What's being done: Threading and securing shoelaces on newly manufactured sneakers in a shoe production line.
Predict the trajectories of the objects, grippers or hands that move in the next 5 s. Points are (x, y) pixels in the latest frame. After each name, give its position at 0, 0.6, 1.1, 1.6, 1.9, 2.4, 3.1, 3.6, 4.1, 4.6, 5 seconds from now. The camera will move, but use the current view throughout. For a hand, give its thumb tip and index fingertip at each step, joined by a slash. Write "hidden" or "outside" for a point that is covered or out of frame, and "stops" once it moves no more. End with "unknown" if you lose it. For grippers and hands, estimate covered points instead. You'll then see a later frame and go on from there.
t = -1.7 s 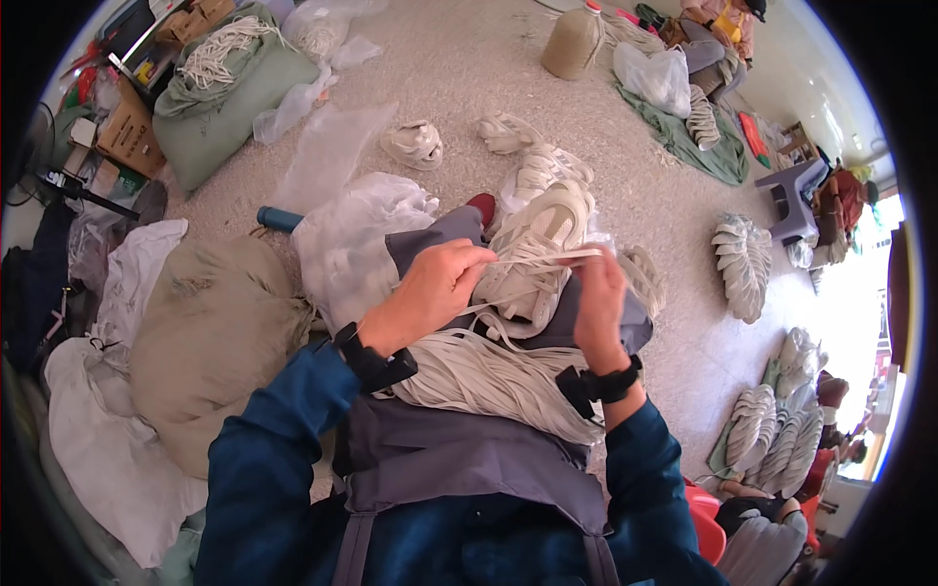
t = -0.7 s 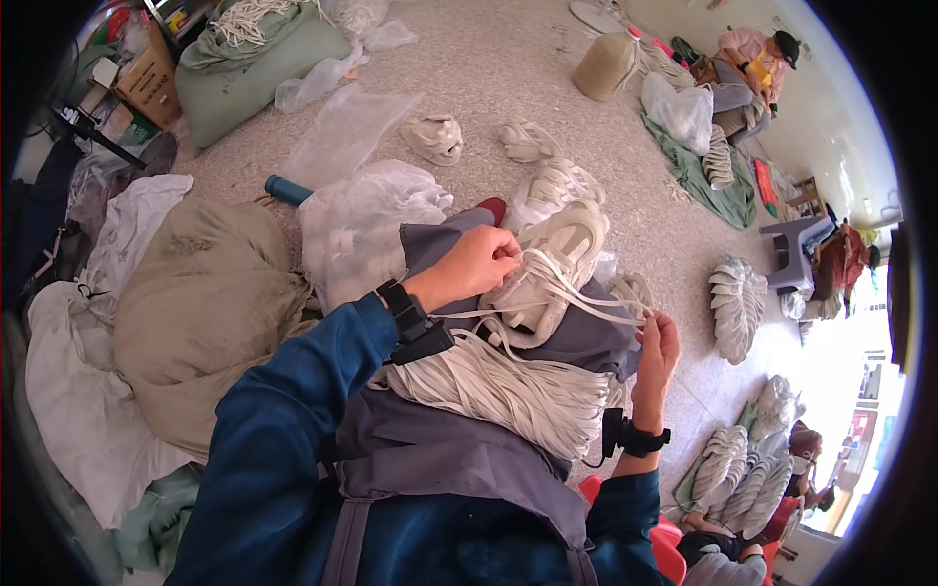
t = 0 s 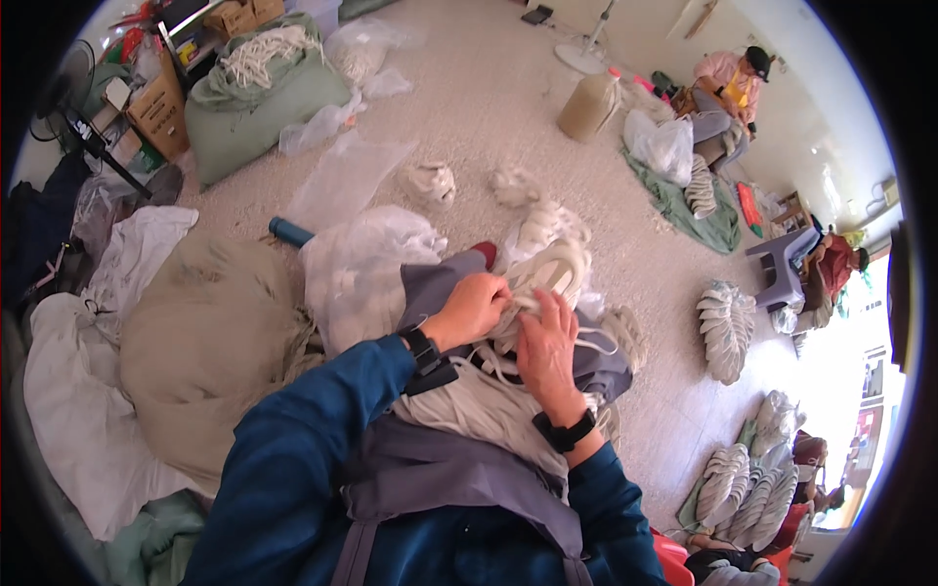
left hand: (507, 302)/(504, 301) (498, 325)/(499, 313) (491, 317)/(491, 315) (495, 314)/(484, 313) (499, 306)/(500, 297) (516, 316)/(517, 310) (497, 279)/(505, 275) (332, 245)/(340, 241) (448, 294)/(447, 300) (500, 302)/(499, 306) (497, 308)/(493, 310)
right hand: (527, 331)/(522, 316) (518, 336)/(510, 313) (506, 319)/(506, 306) (670, 423)/(671, 423) (601, 378)/(608, 360) (528, 383)/(532, 381) (539, 376)/(538, 377) (701, 384)/(691, 399) (686, 366)/(681, 353) (551, 345)/(552, 340) (554, 344)/(553, 342)

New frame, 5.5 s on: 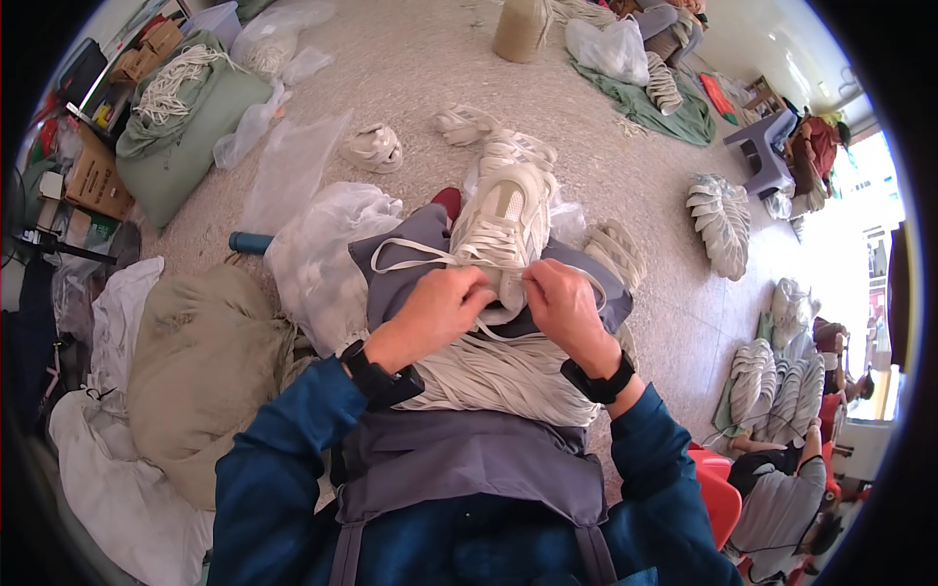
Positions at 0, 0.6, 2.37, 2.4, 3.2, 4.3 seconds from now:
white shoelace: (487, 256) (492, 253) (484, 255) (485, 253) (506, 263) (488, 257)
left hand: (489, 294)/(484, 287) (495, 279)/(502, 277) (458, 282)/(451, 256) (460, 281)/(454, 256) (463, 269)/(455, 269) (446, 263)/(455, 259)
right hand: (530, 281)/(532, 279) (509, 291)/(520, 272) (509, 285)/(517, 270) (503, 288)/(509, 272) (630, 326)/(632, 323) (501, 295)/(527, 248)

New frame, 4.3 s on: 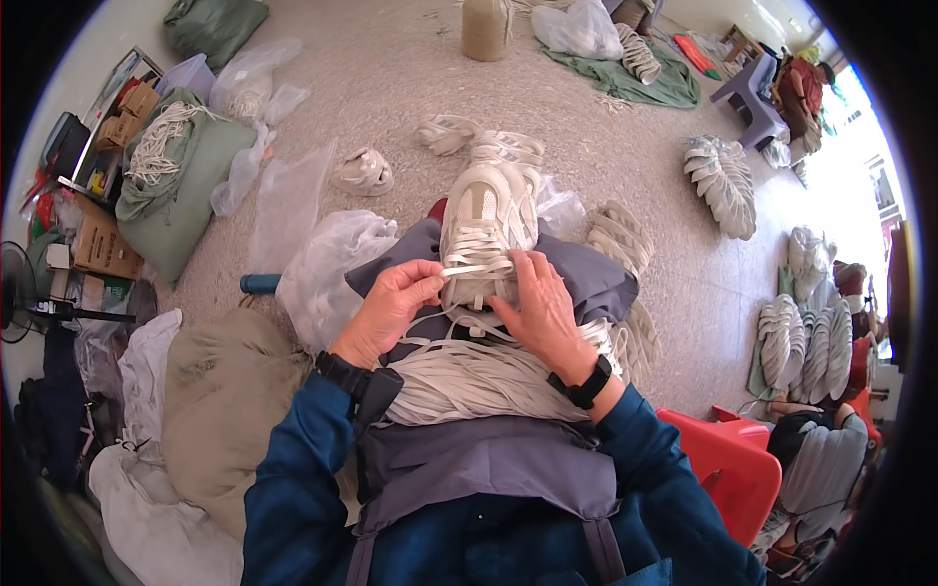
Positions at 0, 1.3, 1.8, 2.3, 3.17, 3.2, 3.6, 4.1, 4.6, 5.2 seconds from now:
left hand: (437, 277)/(446, 271) (443, 270)/(443, 266) (436, 266)/(436, 264) (443, 270)/(433, 255) (488, 296)/(489, 283) (487, 295)/(488, 281) (482, 285)/(485, 275) (420, 280)/(437, 272) (317, 272)/(322, 266) (447, 280)/(448, 281)
right hand: (498, 299)/(516, 248) (572, 320)/(571, 317) (545, 306)/(542, 294) (512, 282)/(507, 270) (512, 327)/(514, 327) (508, 333)/(511, 333) (497, 348)/(501, 350) (522, 339)/(511, 338) (589, 311)/(571, 321) (625, 258)/(617, 247)

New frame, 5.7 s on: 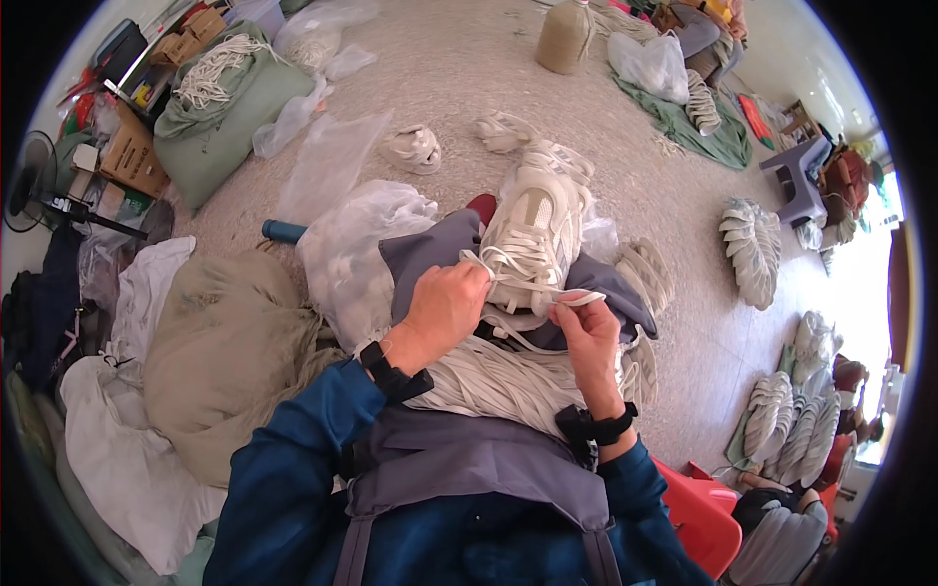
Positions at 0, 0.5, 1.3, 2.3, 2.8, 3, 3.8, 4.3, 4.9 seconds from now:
left hand: (490, 283)/(483, 283) (522, 315)/(530, 287) (523, 307)/(530, 286) (532, 300)/(533, 291) (525, 296)/(532, 289) (527, 296)/(535, 289) (427, 295)/(430, 292) (459, 305)/(455, 306) (477, 305)/(470, 318)
right hand: (559, 304)/(559, 297) (554, 294)/(556, 287) (552, 296)/(553, 288) (554, 292)/(559, 293) (549, 292)/(554, 292) (550, 291)/(556, 290) (539, 305)/(556, 298) (557, 298)/(563, 277) (539, 302)/(555, 291)

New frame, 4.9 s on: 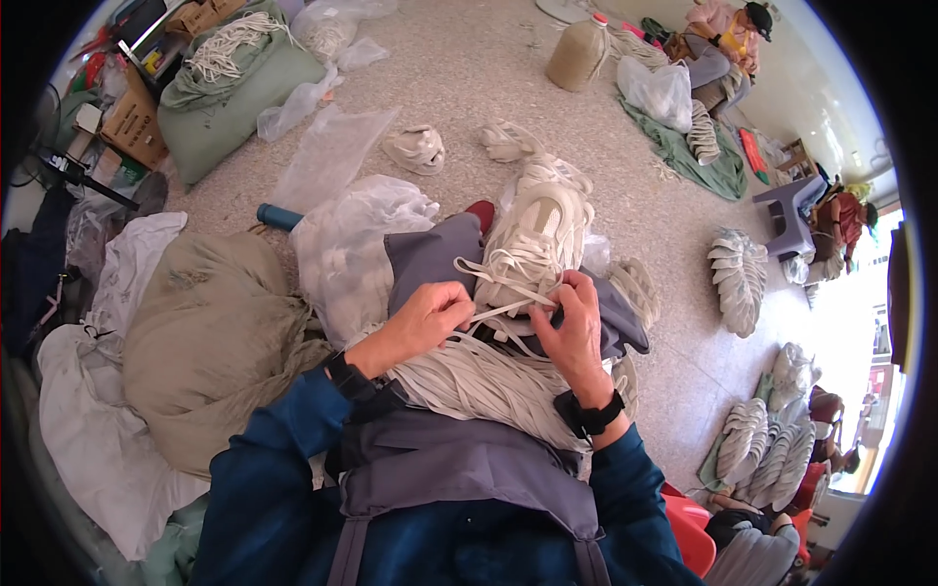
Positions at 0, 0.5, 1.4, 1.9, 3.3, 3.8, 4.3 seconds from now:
white sneaker: (531, 259) (531, 258) (532, 257) (534, 252) (529, 262) (530, 263) (512, 223)
white shoelace: (513, 284) (514, 272) (518, 276) (520, 271) (517, 287) (518, 283) (479, 220)
left hand: (479, 307)/(470, 319) (495, 297)/(484, 283) (497, 280)/(489, 275) (494, 275)/(494, 280) (492, 293)/(487, 288) (492, 294)/(485, 280) (445, 235)/(447, 227)
right hand: (538, 310)/(554, 300) (522, 310)/(521, 297) (572, 348)/(574, 341) (531, 319)/(535, 314) (550, 347)/(560, 357) (557, 319)/(562, 309) (549, 299)/(555, 273)

